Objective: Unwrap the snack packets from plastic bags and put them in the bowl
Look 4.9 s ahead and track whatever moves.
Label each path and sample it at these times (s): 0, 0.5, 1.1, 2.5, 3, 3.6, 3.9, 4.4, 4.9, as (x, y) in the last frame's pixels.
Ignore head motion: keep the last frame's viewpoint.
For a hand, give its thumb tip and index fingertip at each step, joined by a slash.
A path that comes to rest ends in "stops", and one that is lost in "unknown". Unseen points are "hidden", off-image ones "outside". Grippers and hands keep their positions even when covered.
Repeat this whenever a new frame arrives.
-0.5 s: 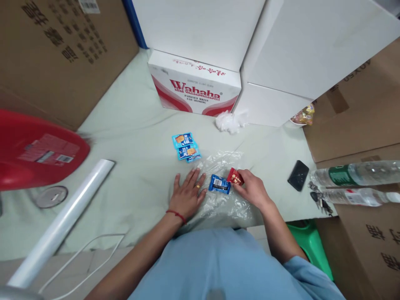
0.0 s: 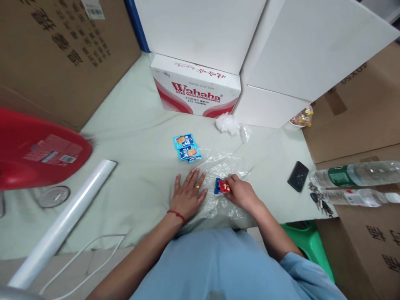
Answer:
dark blue snack packet: (218, 186) (211, 179) (210, 178) (216, 178) (216, 178) (218, 176) (220, 177) (214, 175) (212, 176)
red snack packet: (224, 186) (217, 181) (212, 181) (227, 181) (227, 181) (226, 179) (227, 180) (218, 176) (217, 176)
clear plastic wrap sheet: (222, 187) (222, 187) (222, 187) (221, 179) (216, 174) (224, 172) (221, 171) (214, 173) (214, 176)
left hand: (205, 189)/(206, 173) (205, 189)/(203, 172) (202, 187)/(198, 170) (194, 189)/(196, 189) (175, 180)/(175, 172) (218, 183)/(225, 176) (217, 184)/(223, 177) (213, 185)/(217, 187) (202, 174)/(197, 173)
right hand: (227, 192)/(225, 184) (219, 187)/(214, 171) (216, 182)/(214, 177) (243, 198)/(239, 198) (234, 170)/(235, 173) (249, 162)/(247, 163) (223, 159)/(222, 152) (223, 185)/(211, 178) (221, 184)/(210, 183)

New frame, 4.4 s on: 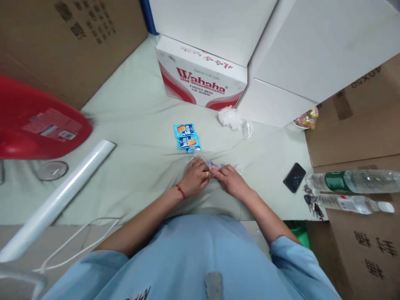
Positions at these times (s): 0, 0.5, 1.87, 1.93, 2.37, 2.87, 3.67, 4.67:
dark blue snack packet: (211, 167) (208, 168) (204, 167) (204, 166) (231, 160) (263, 125) (259, 127) (259, 127)
clear plastic wrap sheet: (211, 165) (210, 168) (205, 167) (203, 167) (231, 160) (263, 125) (259, 127) (259, 127)
clear plastic wrap sheet: (247, 129) (247, 129) (247, 129) (247, 129) (247, 129) (247, 129) (249, 137) (203, 181)
left hand: (209, 177)/(212, 180) (199, 165)/(194, 164) (200, 196)/(209, 190) (192, 196)/(200, 192) (159, 203)/(165, 194) (158, 203)/(165, 191) (157, 198)/(162, 192) (200, 186)/(198, 186)
right hand: (219, 178)/(208, 170) (217, 178)/(207, 175) (206, 166)/(207, 166) (201, 169)/(205, 166) (237, 161)/(235, 155) (270, 123)/(267, 124) (249, 136)/(249, 139) (208, 181)/(209, 180)

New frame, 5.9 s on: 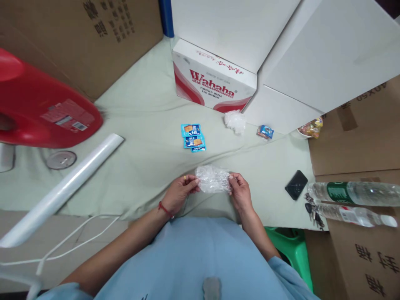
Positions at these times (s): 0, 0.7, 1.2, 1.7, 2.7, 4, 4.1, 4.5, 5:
clear plastic wrap sheet: (212, 179) (215, 178) (216, 180) (204, 179) (207, 185) (213, 171) (213, 172) (220, 172) (217, 178)
left hand: (201, 181)/(197, 181) (212, 186)/(209, 189) (209, 188)/(211, 190) (188, 172)/(185, 172) (192, 172)/(192, 173) (180, 164)/(179, 169) (180, 165)/(173, 165) (189, 171)/(197, 169) (193, 170)/(189, 173)
right hand: (230, 175)/(229, 177) (227, 181)/(228, 176) (227, 175)/(225, 174) (228, 179)/(228, 181) (225, 178)/(225, 181) (238, 178)/(238, 179) (239, 178)/(239, 180) (242, 178)/(240, 172) (227, 196)/(218, 196)

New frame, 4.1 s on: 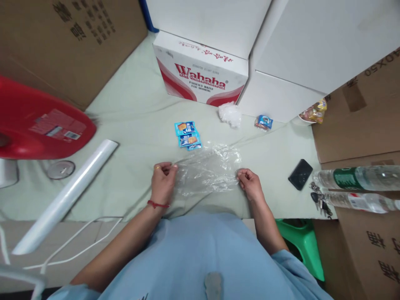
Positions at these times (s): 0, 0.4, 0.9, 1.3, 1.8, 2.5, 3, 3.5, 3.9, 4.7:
light blue biscuit packets: (188, 135) (188, 135) (188, 135) (188, 135) (188, 135) (187, 136) (189, 136) (191, 139) (192, 142) (214, 130)
clear plastic wrap sheet: (208, 169) (214, 169) (212, 175) (209, 176) (212, 179) (208, 182) stops
left hand: (176, 165)/(170, 165) (186, 170)/(194, 167) (189, 168)/(187, 172) (177, 164)/(175, 166) (188, 180)/(195, 172) (186, 186)/(193, 173) stops
right hand: (238, 173)/(238, 175) (240, 172)/(239, 166) (227, 192)/(218, 192) (241, 207)/(233, 203) (237, 181)/(231, 174) (187, 132)/(183, 124) (186, 134)/(190, 123) unknown

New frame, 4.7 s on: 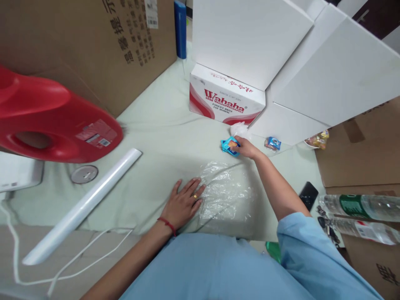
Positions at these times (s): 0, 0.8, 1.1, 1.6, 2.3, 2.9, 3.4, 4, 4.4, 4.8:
light blue biscuit packets: (229, 147) (236, 148) (228, 179) (222, 190) (224, 193) (224, 192) (224, 192) (223, 190) (222, 190) (226, 189)
clear plastic wrap sheet: (225, 195) (225, 195) (225, 195) (225, 195) (225, 195) (222, 194) (222, 183) (213, 184) (216, 189) (228, 190)
left hand: (199, 199)/(206, 186) (197, 197)/(203, 185) (198, 201)/(202, 184) (198, 201)/(202, 184) (187, 203)/(196, 186) (192, 201)/(194, 203) (171, 184)/(173, 179) (214, 197)/(220, 194) (183, 173)/(183, 168) (221, 190)/(223, 189)
right hand: (231, 147)/(232, 144) (241, 153)/(239, 146) (233, 181)/(227, 173) (219, 204)/(220, 186) (226, 207)/(225, 184) (248, 223)/(245, 226) (253, 176)/(251, 175) (225, 196)/(216, 189) (225, 202)/(213, 193) (223, 203)/(214, 198)

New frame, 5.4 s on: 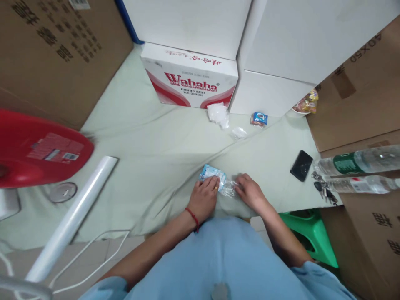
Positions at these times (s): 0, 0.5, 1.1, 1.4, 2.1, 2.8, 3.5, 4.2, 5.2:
light blue biscuit packets: (212, 176) (203, 172) (221, 168) (215, 186) (259, 128) stops
clear plastic wrap sheet: (221, 181) (203, 172) (221, 168) (215, 186) (259, 128) stops
clear plastic wrap sheet: (239, 133) (239, 133) (239, 133) (239, 133) (239, 133) (229, 140) (206, 175) (204, 171) (212, 174)
left hand: (214, 192)/(223, 180) (198, 203)/(208, 191) (187, 196)/(191, 190) (209, 184)/(209, 179) (166, 208)/(168, 201) (170, 204)/(173, 202) (200, 180)/(198, 184) (200, 172)/(201, 175) (196, 186)/(199, 175)
right hand: (235, 186)/(235, 186) (201, 174)/(206, 170) (222, 172)/(218, 168) (221, 181)/(218, 178) (265, 127)/(264, 126) (231, 138)/(233, 141) (220, 173)/(221, 170) (212, 177)/(214, 177) (218, 174)/(221, 176)

